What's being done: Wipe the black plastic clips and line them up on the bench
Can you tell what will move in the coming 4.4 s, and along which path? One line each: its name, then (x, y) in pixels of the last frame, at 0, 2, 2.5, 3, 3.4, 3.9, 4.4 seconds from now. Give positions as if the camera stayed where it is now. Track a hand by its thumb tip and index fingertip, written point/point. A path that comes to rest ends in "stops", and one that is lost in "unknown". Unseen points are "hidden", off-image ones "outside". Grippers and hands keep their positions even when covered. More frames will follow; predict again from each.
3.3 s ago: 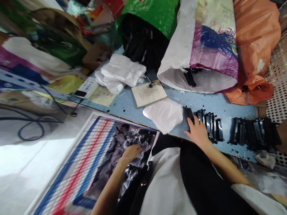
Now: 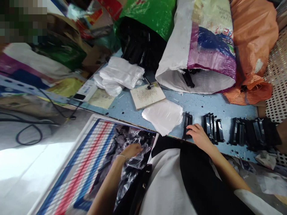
black plastic clip: (209, 127) (193, 128) (195, 129) (179, 126) (177, 117) (135, 164) hidden
clear plastic bag: hidden (163, 116) (163, 115) (163, 115) (172, 117) (135, 165) hidden
right hand: (192, 134)/(187, 137) (198, 130)/(191, 129) (195, 134)/(199, 135) (183, 129)/(178, 133) (181, 126)/(180, 126) (203, 129)/(203, 124) (215, 129)/(214, 130)

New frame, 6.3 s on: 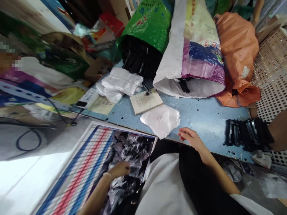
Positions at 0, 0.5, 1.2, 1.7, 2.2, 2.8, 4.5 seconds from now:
black plastic clip: (184, 85) (184, 85) (186, 103) (191, 112) (196, 121) (197, 116) (197, 116)
black plastic clip: hidden hidden (191, 81) (191, 81) (191, 81) (187, 104) hidden
right hand: (181, 134)/(178, 131) (183, 91)/(185, 88) (193, 115)/(189, 113) (199, 110)/(196, 115) (193, 89)/(192, 90) (196, 106)/(195, 101) (192, 98)/(190, 98)

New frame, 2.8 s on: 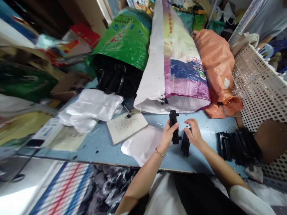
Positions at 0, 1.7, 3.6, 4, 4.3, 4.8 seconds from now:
black plastic clip: hidden hidden hidden hidden (170, 114) (182, 138)
left hand: (179, 123)/(176, 123) (175, 100)/(173, 101) (177, 134)/(178, 127) (175, 133)/(175, 127) (165, 121)/(170, 120) (186, 136)/(182, 134)
right hand: (184, 130)/(182, 124) (179, 117)/(177, 117) unknown

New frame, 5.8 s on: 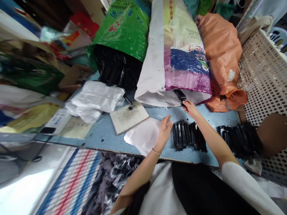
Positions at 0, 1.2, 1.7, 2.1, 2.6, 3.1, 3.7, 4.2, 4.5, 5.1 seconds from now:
black plastic clip: (181, 97) (166, 130) (163, 132) (161, 136) (159, 137) (168, 136) (173, 130) (163, 137) (156, 145) (152, 136)
left hand: (173, 120)/(171, 115) (169, 125)/(168, 124) (163, 124)/(161, 121) (160, 132)/(157, 130) (159, 134)/(152, 126) (153, 138)/(152, 132) (152, 139)/(151, 139) (140, 141)/(146, 134) (143, 145)/(149, 134) (154, 159)/(161, 146)
right hand: (182, 101)/(181, 104) (182, 108)/(181, 109) (175, 114)/(175, 110) (164, 153)/(167, 137) (159, 153)/(160, 142) (171, 147)/(174, 137) (174, 144)/(174, 136) (167, 147)/(161, 147) (162, 144)/(155, 151) (153, 151)/(155, 147)

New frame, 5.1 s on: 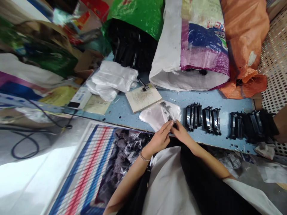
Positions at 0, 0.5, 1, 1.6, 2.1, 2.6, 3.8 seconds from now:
black plastic clip: (168, 113) (129, 166) (137, 154) hidden hidden hidden hidden
black plastic clip: (189, 117) (189, 117) (189, 117) (189, 114) (175, 127) (168, 120) hidden
black plastic clip: (197, 116) (197, 116) (197, 116) (197, 116) (197, 116) (197, 116) (192, 114)
clear plastic bag: (164, 116) (132, 166) (136, 157) hidden hidden hidden hidden
left hand: (169, 135)/(176, 123) (136, 163)/(136, 159) (144, 142)/(141, 147) (162, 121)/(166, 119) (163, 119)/(166, 111) (164, 126)/(172, 116) (145, 142)/(143, 144)
right hand: (168, 128)/(169, 125) (167, 123)/(162, 117) (167, 117)/(167, 112) (187, 122)/(190, 113) (178, 131)/(177, 125) (172, 126)/(170, 121) (194, 119)/(193, 117)

